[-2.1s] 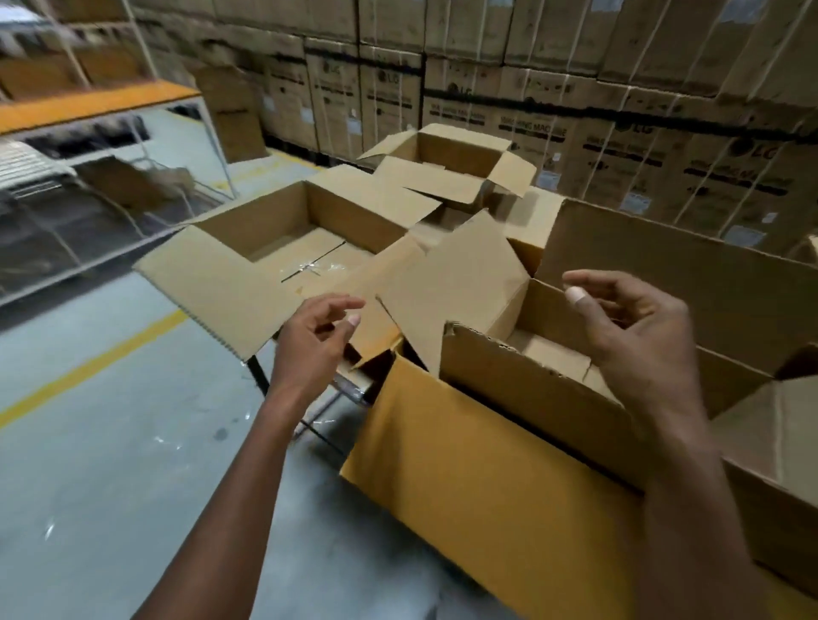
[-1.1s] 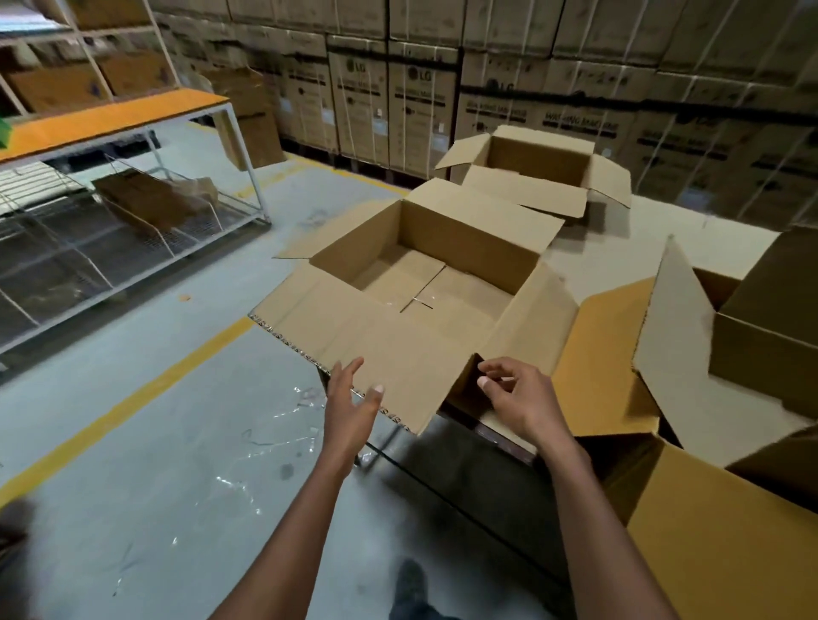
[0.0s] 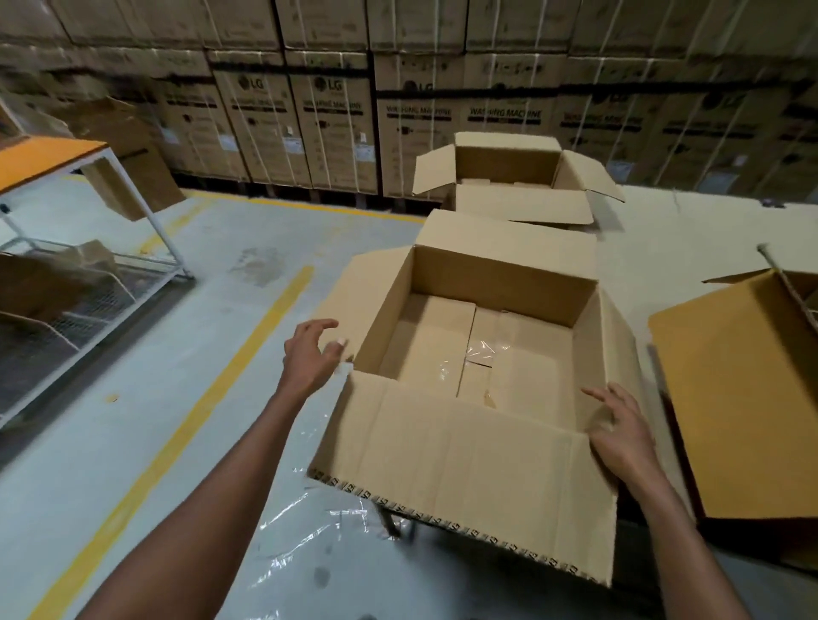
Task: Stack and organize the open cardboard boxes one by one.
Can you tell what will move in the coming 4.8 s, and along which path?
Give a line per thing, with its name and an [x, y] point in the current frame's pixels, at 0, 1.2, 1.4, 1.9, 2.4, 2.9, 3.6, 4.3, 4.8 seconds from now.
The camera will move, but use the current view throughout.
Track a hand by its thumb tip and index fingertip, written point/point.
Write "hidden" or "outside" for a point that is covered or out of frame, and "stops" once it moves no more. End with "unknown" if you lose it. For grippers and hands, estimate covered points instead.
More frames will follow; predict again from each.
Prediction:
wide cardboard box with printed tape on flap edge: [473, 371] [438, 357] [438, 358] [448, 354] [449, 355] [444, 353] [482, 295] outside outside
left hand: [341, 342]/[338, 329] [312, 260]/[335, 237] [323, 260]/[363, 236] [339, 263]/[370, 250] [339, 263]/[371, 247] [329, 276]/[363, 251] [294, 157]/[341, 93] unknown
right hand: [588, 435]/[579, 388] [556, 439]/[534, 390] [563, 413]/[555, 381] [631, 396]/[623, 378] [658, 357]/[636, 327] [632, 346]/[591, 319] [813, 307]/[742, 249] unknown

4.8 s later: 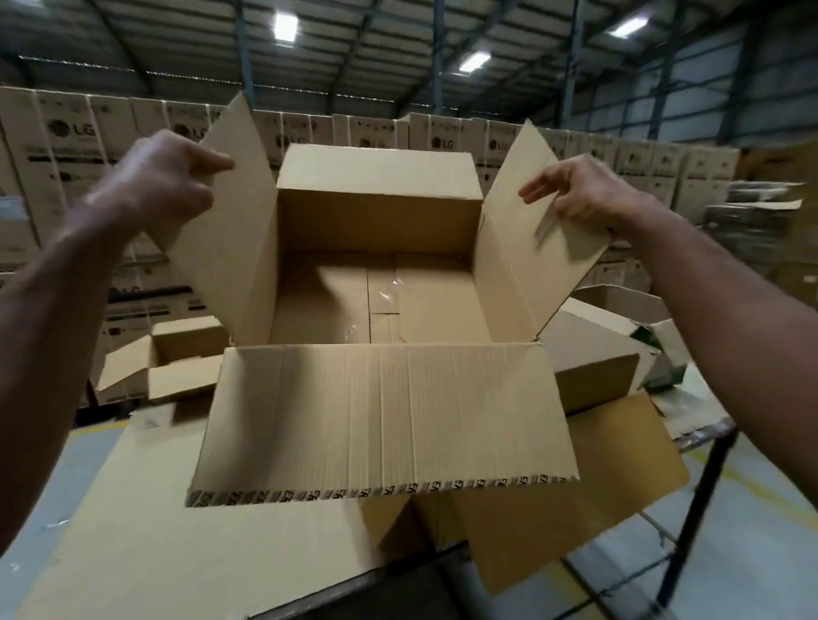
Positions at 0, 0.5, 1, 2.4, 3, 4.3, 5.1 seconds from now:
wide cardboard box with printed tape on flap edge: [381, 300] [455, 298] [500, 307] [528, 344] [517, 366] [516, 371] [544, 357]
left hand: [208, 195]/[228, 149] [341, 219]/[353, 198] [383, 240]/[391, 225] [435, 339]/[432, 321] [431, 392]/[430, 372] [416, 418]/[418, 410] [456, 384]/[455, 376]
right hand: [557, 208]/[522, 192] [587, 210]/[562, 200] [596, 218]/[575, 213] [588, 316]/[572, 315] [593, 349]/[577, 348] [607, 356]/[596, 354] [581, 322]/[572, 317]

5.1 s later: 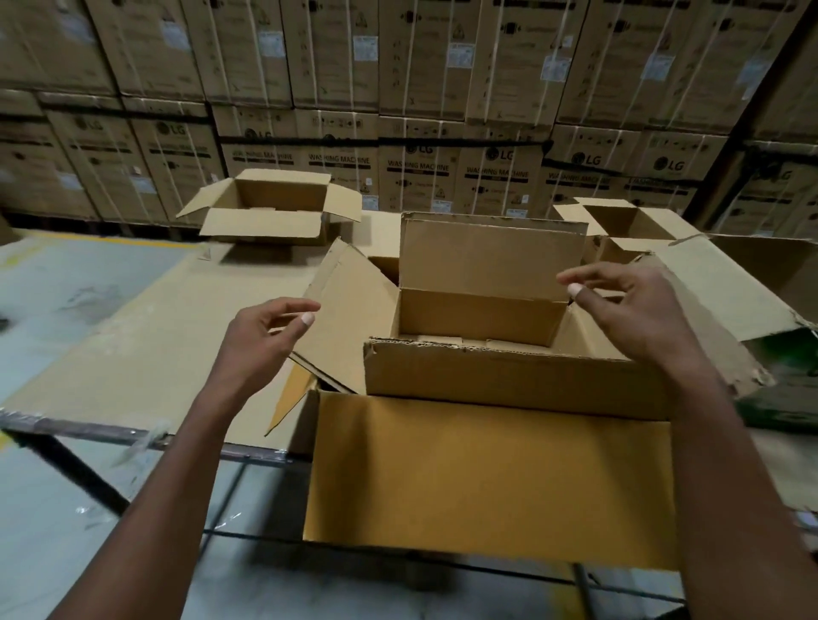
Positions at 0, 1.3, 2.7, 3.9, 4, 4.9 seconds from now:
left hand: [309, 314]/[321, 303] outside [56, 200]/[64, 193] [188, 177]/[193, 172] [193, 171]/[198, 165] [236, 144]/[241, 145]
right hand: [571, 286]/[559, 272] outside [100, 220]/[102, 212] [197, 185]/[201, 181] [203, 182]/[206, 176] [257, 178]/[262, 177]

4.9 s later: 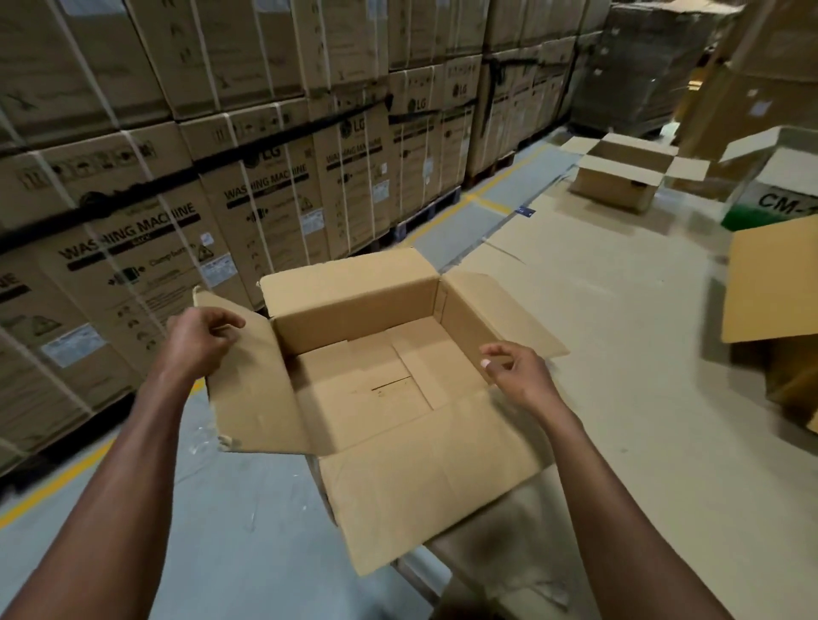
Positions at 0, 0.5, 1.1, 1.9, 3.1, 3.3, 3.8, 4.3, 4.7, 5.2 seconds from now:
shallow plain cardboard box: [381, 384] [377, 384] [380, 385] [380, 383] [673, 613] outside outside outside outside outside
left hand: [229, 333]/[241, 326] [276, 357]/[278, 336] [246, 344]/[268, 324] [244, 337]/[268, 313] [598, 452]/[657, 447] [812, 595]/outside outside outside outside outside
right hand: [484, 361]/[478, 351] [487, 315]/[501, 297] [509, 313]/[510, 298] [484, 311]/[447, 308] outside unknown

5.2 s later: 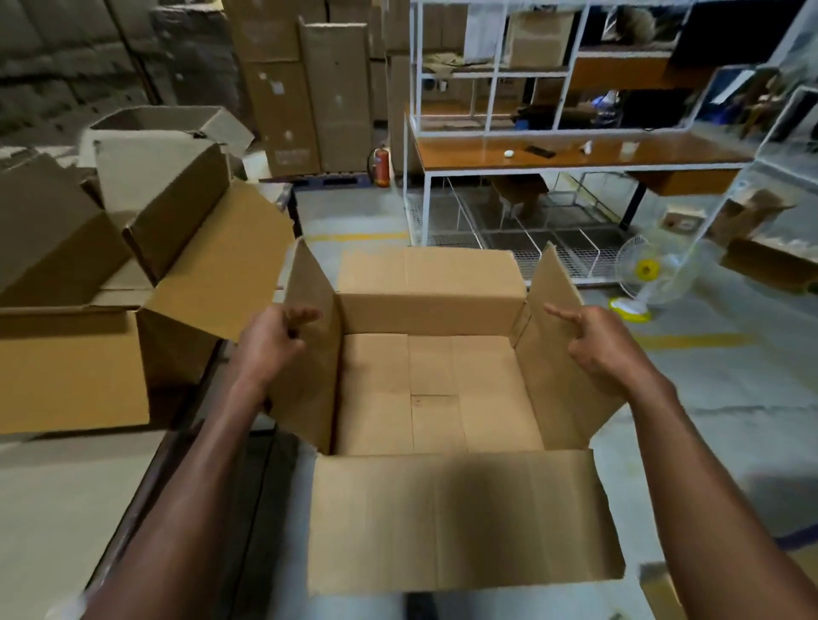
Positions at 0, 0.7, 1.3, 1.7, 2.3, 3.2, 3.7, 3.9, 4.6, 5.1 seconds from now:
shallow plain cardboard box: [435, 394] [448, 202] [365, 103] [248, 52] [106, 85] [119, 195] [125, 224] [123, 228] stops
left hand: [293, 346]/[315, 310] [360, 151]/[366, 125] [269, 44]/[262, 9] outside outside outside [41, 265]/[21, 256] [47, 280]/[28, 271] [53, 296]/[36, 282] [49, 191]/[39, 188]
right hand: [584, 346]/[547, 302] [536, 159]/[521, 129] [433, 41]/[411, 12] outside outside [144, 131]/[110, 128] [171, 161]/[141, 163] [176, 166]/[149, 170] [173, 177]/[153, 177] [162, 134]/[151, 131]

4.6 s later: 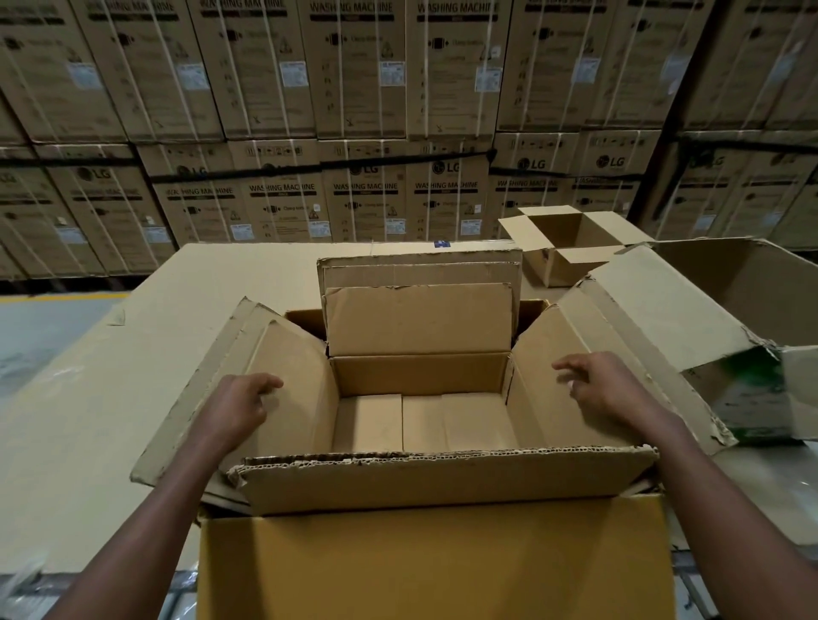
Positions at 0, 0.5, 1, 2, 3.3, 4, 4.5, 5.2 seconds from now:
deep cardboard box with green and white print: [722, 332] [722, 332] [722, 332] [722, 332] [722, 332] [707, 354] [679, 369] [705, 357]
left hand: [258, 408]/[280, 383] [296, 349]/[305, 337] [554, 341]/[566, 322] outside outside outside outside outside
right hand: [576, 390]/[552, 368] [596, 352]/[588, 336] [794, 473]/[790, 443] outside outside [770, 248]/[754, 243] [746, 250]/[735, 247] [800, 214]/[799, 211]

